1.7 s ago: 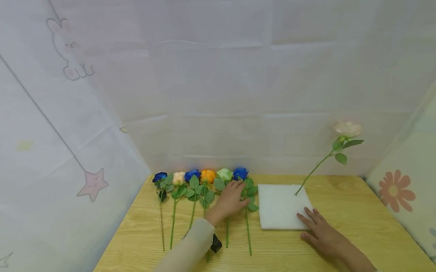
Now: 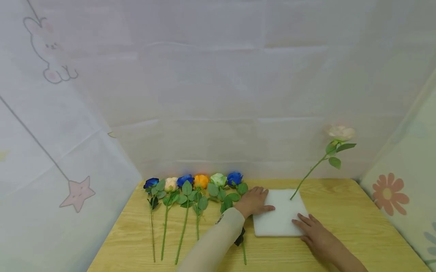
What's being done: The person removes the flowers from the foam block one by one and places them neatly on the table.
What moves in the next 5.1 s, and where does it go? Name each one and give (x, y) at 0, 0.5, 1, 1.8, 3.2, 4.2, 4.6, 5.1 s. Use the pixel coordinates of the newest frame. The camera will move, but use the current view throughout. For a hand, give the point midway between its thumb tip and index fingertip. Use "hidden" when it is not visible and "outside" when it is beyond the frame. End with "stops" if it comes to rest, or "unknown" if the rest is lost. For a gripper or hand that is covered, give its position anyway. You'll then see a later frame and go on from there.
white foam block: (280, 212) (285, 221) (290, 230) stops
pale pink-white rose: (324, 158) (324, 158) (324, 158) (324, 158) (336, 169) (288, 159) (263, 172) (231, 181)
left hand: (266, 199) (272, 208) (277, 216) (286, 214) (311, 201) (276, 194) (252, 198) (222, 206)
right hand: (292, 230) (297, 239) (302, 251) (301, 252) (299, 251) (301, 253) stops

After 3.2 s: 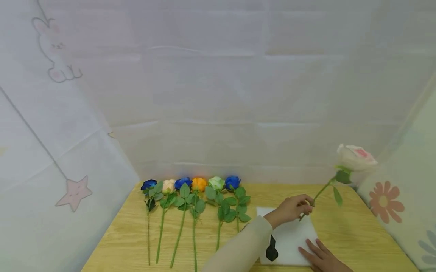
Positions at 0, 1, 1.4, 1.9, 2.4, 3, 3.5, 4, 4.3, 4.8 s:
pale pink-white rose: (334, 180) (286, 169) (261, 180) (228, 187) (188, 193) (154, 202) (133, 206) (124, 218) (133, 219) (131, 219)
left hand: (308, 207) (274, 200) (249, 203) (219, 210) (184, 217) (152, 224) (132, 225) (122, 233) (128, 235) (125, 235)

